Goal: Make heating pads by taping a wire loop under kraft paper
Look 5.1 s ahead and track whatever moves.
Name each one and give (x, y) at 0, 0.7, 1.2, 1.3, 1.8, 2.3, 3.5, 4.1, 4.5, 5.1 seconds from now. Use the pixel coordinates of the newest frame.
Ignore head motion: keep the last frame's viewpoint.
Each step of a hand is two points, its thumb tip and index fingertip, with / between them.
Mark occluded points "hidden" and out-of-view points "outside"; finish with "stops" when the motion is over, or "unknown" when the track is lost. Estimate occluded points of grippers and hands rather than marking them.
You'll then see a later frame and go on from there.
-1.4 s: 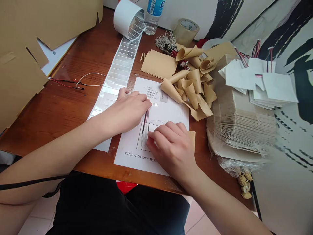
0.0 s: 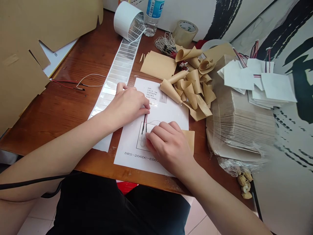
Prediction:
left hand: (148, 109)/(146, 112) (149, 119)/(147, 112) (148, 120)/(147, 113) (149, 120)/(147, 114) (149, 119)/(147, 114) (147, 116)/(147, 112) (148, 120)/(146, 114) (149, 132)/(145, 117) (148, 135)/(147, 117) (150, 125)/(145, 116)
right hand: (150, 133)/(154, 145) (148, 135)/(151, 144) (148, 135)/(151, 144) (149, 134)/(151, 143) (148, 136)/(152, 145) (147, 136)/(152, 148) (149, 139)/(149, 147) (163, 129)/(154, 130) (158, 123)/(150, 121) (159, 118)/(150, 119)

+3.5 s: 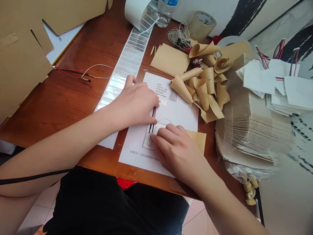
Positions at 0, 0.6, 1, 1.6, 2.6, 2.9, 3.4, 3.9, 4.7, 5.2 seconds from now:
left hand: (156, 117)/(153, 111) (156, 131)/(153, 114) (155, 133)/(154, 115) (158, 123)/(152, 114) (154, 128)/(152, 113) (155, 130)/(153, 113) (155, 129)/(154, 113) (156, 122)/(155, 112) (160, 121)/(157, 112) (157, 121)/(154, 112)
right hand: (156, 138)/(155, 146) (173, 128)/(163, 129) (166, 121)/(158, 119) (168, 117)/(158, 117) (161, 123)/(156, 125) (159, 124)/(157, 126) (158, 124)/(157, 127) (158, 124)/(159, 127) (163, 121)/(159, 125) (165, 126)/(159, 130)

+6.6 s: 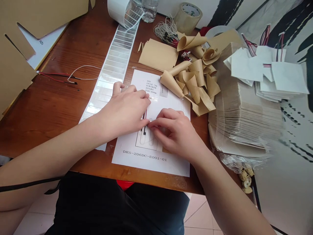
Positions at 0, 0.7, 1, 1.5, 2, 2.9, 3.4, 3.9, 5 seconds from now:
left hand: (148, 115)/(146, 109) (150, 118)/(146, 111) (151, 118)/(146, 111) (149, 119)/(146, 112) (150, 118)/(145, 113) (150, 119)/(146, 110) stops
right hand: (154, 127)/(149, 130) (158, 125)/(153, 128) (159, 125)/(150, 129) (159, 126)/(151, 130) (157, 126)/(150, 130) (161, 125)/(153, 128) (160, 125)/(153, 127) (159, 125)/(152, 130) (163, 125)/(156, 130)

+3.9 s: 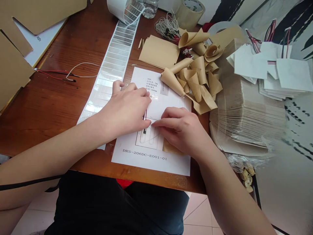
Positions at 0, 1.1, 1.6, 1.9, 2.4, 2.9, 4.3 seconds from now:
right hand: (159, 124)/(152, 128) (163, 124)/(156, 129) (162, 126)/(155, 132) (162, 126)/(155, 131) (162, 127)/(155, 132) (166, 124)/(157, 129) (169, 124)/(165, 129)

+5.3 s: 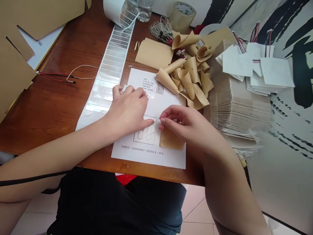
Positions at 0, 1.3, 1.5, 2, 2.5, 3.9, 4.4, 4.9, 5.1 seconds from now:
white wire loop with red and black leads: (148, 131) (149, 132) (149, 132) (149, 132) (148, 132) (146, 133) (146, 135) stops
left hand: (152, 118)/(146, 105) (152, 118)/(146, 106) (152, 117)/(145, 105) (152, 117)/(145, 106) (151, 118)/(145, 106) (151, 117)/(146, 106) (152, 123)/(146, 107) (153, 122)/(147, 107) (153, 129)/(145, 105)
right hand: (162, 119)/(161, 123) (165, 125)/(160, 123) (163, 126)/(159, 125) (162, 126)/(160, 125) (157, 131)/(154, 133) (152, 139)/(150, 140) (152, 140)/(150, 139) (152, 142)/(150, 142) (152, 142)/(150, 143)

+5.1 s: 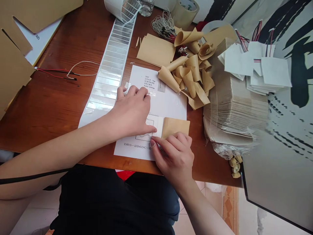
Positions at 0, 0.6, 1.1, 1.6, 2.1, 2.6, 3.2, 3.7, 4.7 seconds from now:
white wire loop with red and black leads: (148, 134) (148, 135) (148, 136) (148, 136) (148, 137) (149, 137) (148, 132) (151, 135) (149, 125)
left hand: (154, 127)/(147, 103) (155, 129)/(148, 102) (154, 127)/(147, 100) (154, 131)/(148, 100) (153, 131)/(149, 100) (154, 131)/(148, 100) (156, 112)/(149, 104) (150, 136)/(154, 136) (146, 144)/(144, 137)
right hand: (154, 140)/(152, 141) (153, 142)/(152, 146) (153, 141)/(152, 146) (152, 143)/(152, 146) (149, 142)/(149, 147) (154, 142)/(153, 147) (155, 142)/(154, 143) (149, 148)/(153, 139) (159, 128)/(166, 127)

